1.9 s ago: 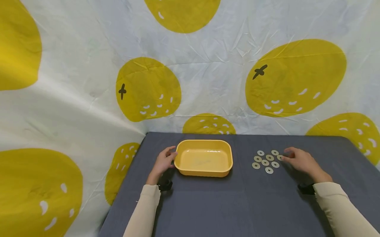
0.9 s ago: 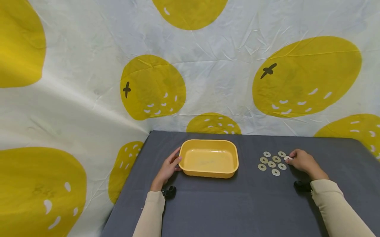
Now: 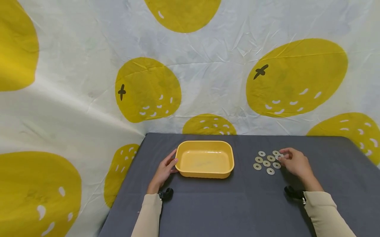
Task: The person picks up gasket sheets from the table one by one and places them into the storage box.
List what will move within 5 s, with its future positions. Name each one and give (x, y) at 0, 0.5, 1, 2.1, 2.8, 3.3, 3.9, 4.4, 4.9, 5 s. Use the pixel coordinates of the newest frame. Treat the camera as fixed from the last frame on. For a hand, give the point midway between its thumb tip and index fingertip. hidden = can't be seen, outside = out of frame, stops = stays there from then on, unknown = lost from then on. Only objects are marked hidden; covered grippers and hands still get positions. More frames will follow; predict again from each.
round metal gasket: (280, 157) (267, 157) (248, 156) (211, 150) (195, 149) (187, 149) (188, 152) (190, 155) stops
right hand: (284, 156) (272, 155) (253, 156) (215, 150) (198, 147) (191, 147) (191, 150) (193, 154) stops

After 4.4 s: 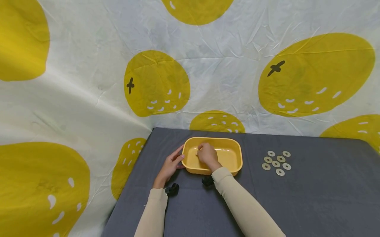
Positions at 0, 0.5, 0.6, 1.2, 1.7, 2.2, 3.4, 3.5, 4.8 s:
round metal gasket: (287, 166) (287, 166) (287, 166) (287, 166) (287, 166) (287, 166) (287, 166) (288, 166) (269, 151)
right hand: (201, 151) (200, 152) (200, 151) (211, 149) (273, 153) (297, 166) (296, 167) (296, 167) (274, 149)

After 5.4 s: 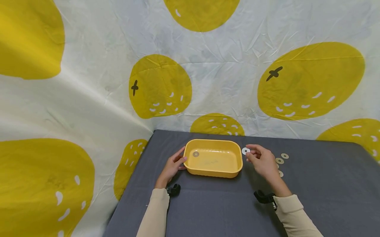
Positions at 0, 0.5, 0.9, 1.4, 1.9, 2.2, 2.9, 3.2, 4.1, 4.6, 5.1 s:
round metal gasket: (246, 151) (230, 149) (218, 147) (209, 147) (201, 148) (202, 151) (204, 155) stops
right hand: (251, 150) (235, 148) (223, 146) (212, 147) (205, 147) (205, 150) (207, 154) (206, 154) (212, 142) (270, 149) (290, 155)

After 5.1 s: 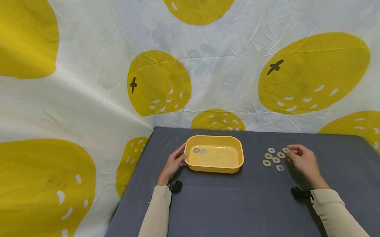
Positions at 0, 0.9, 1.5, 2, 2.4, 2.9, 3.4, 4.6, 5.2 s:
round metal gasket: (286, 150) (286, 151) (285, 151) (287, 150) (287, 150) (288, 149) (280, 144) (246, 141) (261, 179)
right hand: (292, 150) (293, 151) (293, 152) (293, 151) (293, 151) (293, 149) (285, 144) (253, 139) (251, 144)

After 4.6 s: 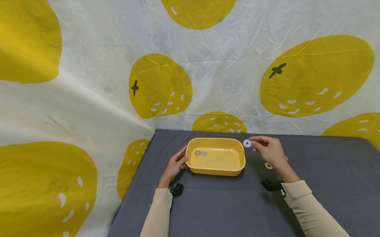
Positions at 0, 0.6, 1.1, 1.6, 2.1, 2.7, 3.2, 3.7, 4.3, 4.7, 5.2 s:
round metal gasket: (247, 144) (262, 182) (262, 182) (263, 181) (262, 182) (258, 171) (251, 151) (238, 143) (219, 142) (211, 147) (211, 154)
right hand: (254, 141) (252, 146) (263, 168) (266, 183) (266, 185) (263, 171) (256, 150) (243, 142) (223, 141) (215, 146) (215, 152)

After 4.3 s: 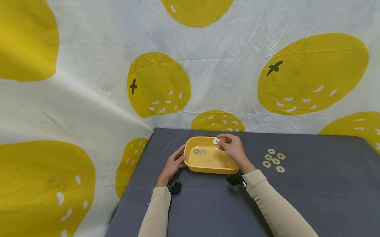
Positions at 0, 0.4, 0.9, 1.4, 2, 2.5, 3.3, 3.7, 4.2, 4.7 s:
round metal gasket: (217, 141) (209, 145) (209, 152) stops
round metal gasket: (281, 156) (281, 156) (281, 156) (281, 156) (281, 156) (281, 156) (281, 156) (281, 156) (279, 149) (270, 142)
right hand: (221, 140) (213, 145) (213, 151) (216, 148) (267, 148) (287, 155) (287, 157) (287, 156) (284, 149) (274, 142)

